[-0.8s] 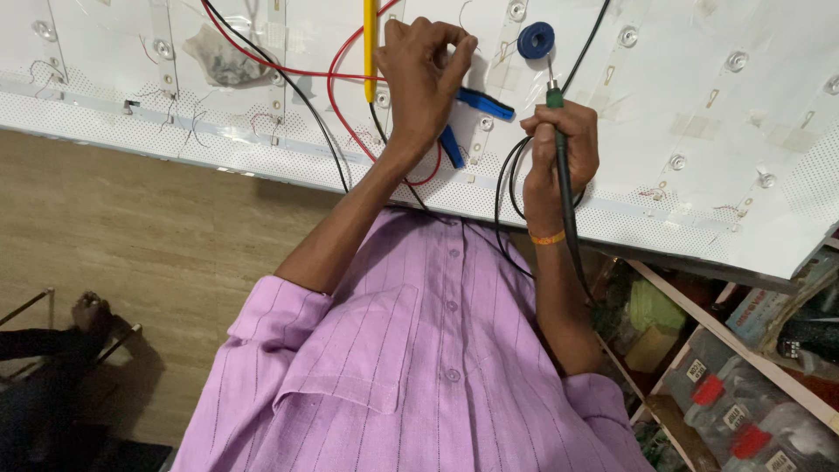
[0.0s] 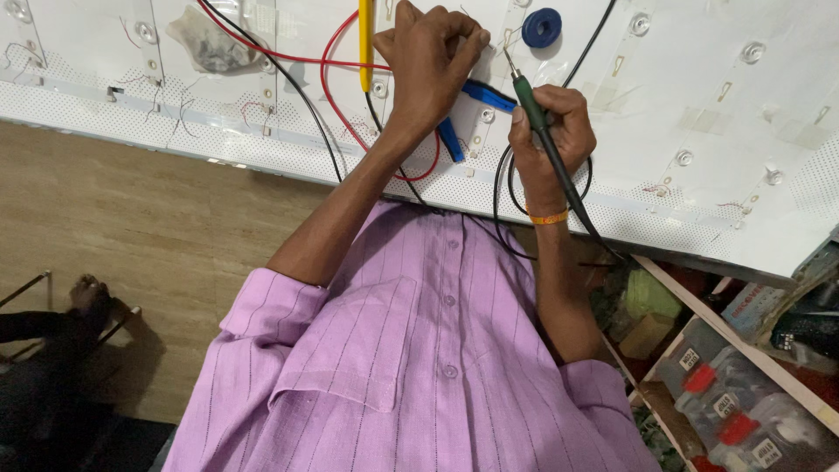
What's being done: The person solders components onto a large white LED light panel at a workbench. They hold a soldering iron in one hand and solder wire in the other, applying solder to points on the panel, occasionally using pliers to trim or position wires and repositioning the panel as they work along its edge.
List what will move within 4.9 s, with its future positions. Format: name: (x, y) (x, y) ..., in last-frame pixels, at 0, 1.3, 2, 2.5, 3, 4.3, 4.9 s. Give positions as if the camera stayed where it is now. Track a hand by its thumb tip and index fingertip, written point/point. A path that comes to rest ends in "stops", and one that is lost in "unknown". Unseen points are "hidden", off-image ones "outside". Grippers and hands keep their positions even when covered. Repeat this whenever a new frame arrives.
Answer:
green and black soldering iron: (537, 118) (539, 121) (674, 440) (584, 325) (460, 145) (440, 144) (444, 155)
short thin wire piece: (494, 45) (492, 41) hidden hidden (439, 230) (395, 168) (394, 177)
left hand: (485, 35)/(474, 36) (485, 28)/(477, 32) (345, 62)/(348, 88) (403, 255)/(403, 247) (434, 239)/(420, 229) (385, 183)/(384, 183) (397, 197)/(397, 197)
right hand: (519, 108)/(537, 97) (521, 110)/(540, 98) (684, 374)/(687, 368) (568, 306)/(579, 297) (422, 156)/(436, 136) (410, 152)/(418, 149) (399, 179)/(425, 156)

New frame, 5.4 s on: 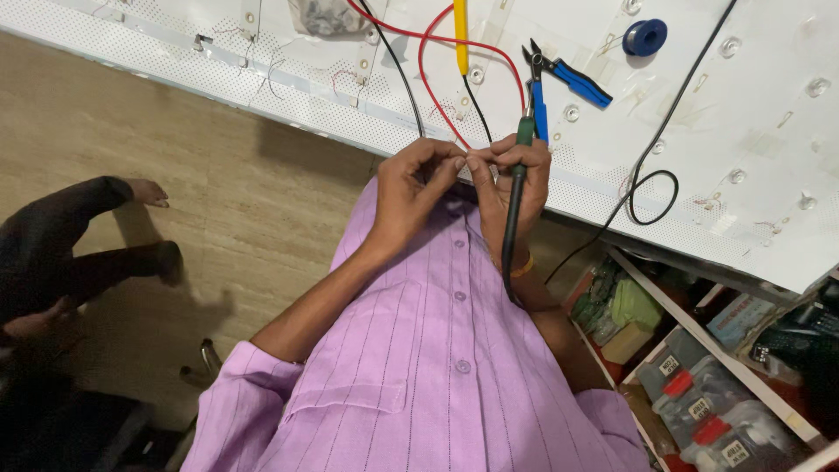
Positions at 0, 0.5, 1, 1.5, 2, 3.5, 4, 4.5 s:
green and black soldering iron: (520, 160) (547, 165) (542, 168) (538, 168) (515, 164) (506, 166) stops
short thin wire piece: (465, 157) (459, 104) (455, 115) hidden hidden hidden hidden hidden
left hand: (457, 160)/(458, 157) (455, 109)/(452, 98) (449, 112)/(443, 108) (451, 109)/(443, 108) (452, 108)/(441, 105) stops
right hand: (473, 161)/(502, 155) (530, 169)/(524, 157) (528, 164)/(518, 155) (524, 164)/(514, 153) (503, 159)/(510, 147) (492, 161)/(495, 155) stops

